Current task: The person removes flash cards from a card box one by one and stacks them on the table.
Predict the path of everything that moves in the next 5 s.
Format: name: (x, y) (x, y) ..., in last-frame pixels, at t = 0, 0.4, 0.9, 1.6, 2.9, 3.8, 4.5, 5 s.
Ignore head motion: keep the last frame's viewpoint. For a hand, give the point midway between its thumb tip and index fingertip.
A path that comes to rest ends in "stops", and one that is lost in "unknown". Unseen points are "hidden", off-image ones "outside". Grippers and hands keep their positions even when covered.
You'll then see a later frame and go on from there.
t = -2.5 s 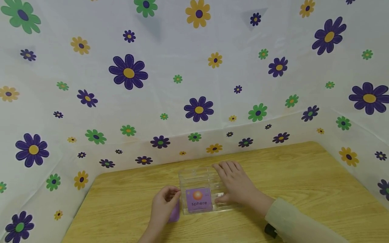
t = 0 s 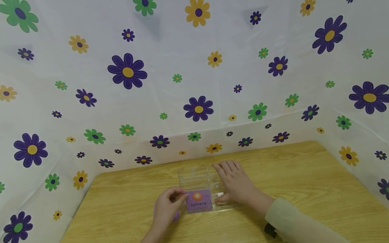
purple sphere flash card: (198, 200) (198, 200) (197, 200) (195, 199) (193, 197) (191, 195) (189, 195) (187, 196)
left hand: (182, 190) (181, 189) (180, 188) (178, 187) (176, 185) (174, 183) (172, 183) (170, 184)

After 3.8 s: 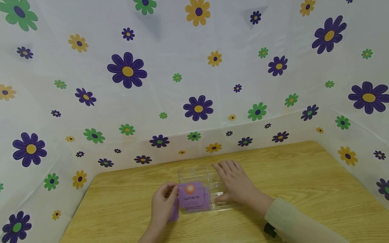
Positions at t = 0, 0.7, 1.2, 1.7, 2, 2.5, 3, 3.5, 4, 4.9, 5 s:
purple sphere flash card: (191, 194) (189, 195) (186, 196) (184, 197) (184, 198) (181, 199) (179, 199) (175, 201) (171, 201) (165, 203) (165, 203)
left hand: (174, 182) (171, 182) (170, 184) (168, 184) (167, 184) (164, 185) (162, 186) (158, 186) (154, 188) (149, 190) (149, 190)

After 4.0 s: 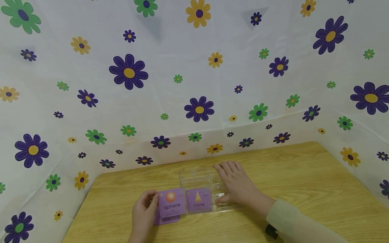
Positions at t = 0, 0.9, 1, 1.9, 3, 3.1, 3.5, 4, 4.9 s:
purple sphere flash card: (172, 202) (166, 204) (166, 205) (167, 208) (166, 208) (166, 208) (166, 209) stops

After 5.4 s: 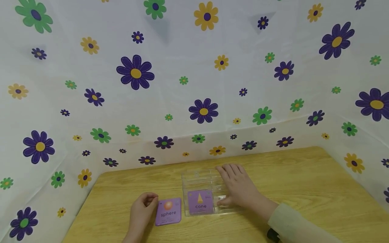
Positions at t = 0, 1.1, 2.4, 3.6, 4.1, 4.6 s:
left hand: (154, 192) (163, 189) (174, 190) (178, 190) (180, 189) (182, 188)

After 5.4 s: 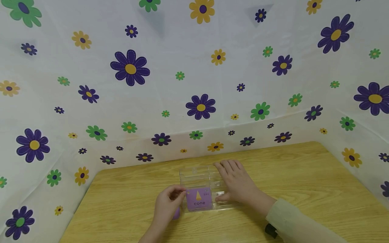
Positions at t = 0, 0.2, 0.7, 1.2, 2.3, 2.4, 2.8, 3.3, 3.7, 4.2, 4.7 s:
purple cone flash card: (199, 199) (199, 199) (198, 199) (197, 198) (195, 197) (194, 196) (194, 195) (193, 194) (192, 194) (189, 194) (186, 196)
left hand: (181, 187) (181, 188) (181, 186) (180, 185) (177, 184) (177, 184) (176, 182) (176, 182) (174, 181) (172, 181) (169, 182)

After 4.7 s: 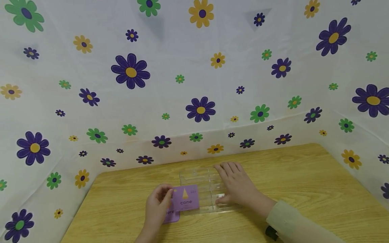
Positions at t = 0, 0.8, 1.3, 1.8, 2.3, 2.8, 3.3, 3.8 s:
purple cone flash card: (186, 198) (181, 200) (177, 202) (172, 203) (169, 204) (167, 205) (167, 207) (166, 208)
left hand: (169, 184) (165, 185) (161, 187) (156, 188) (153, 189) (151, 190) stops

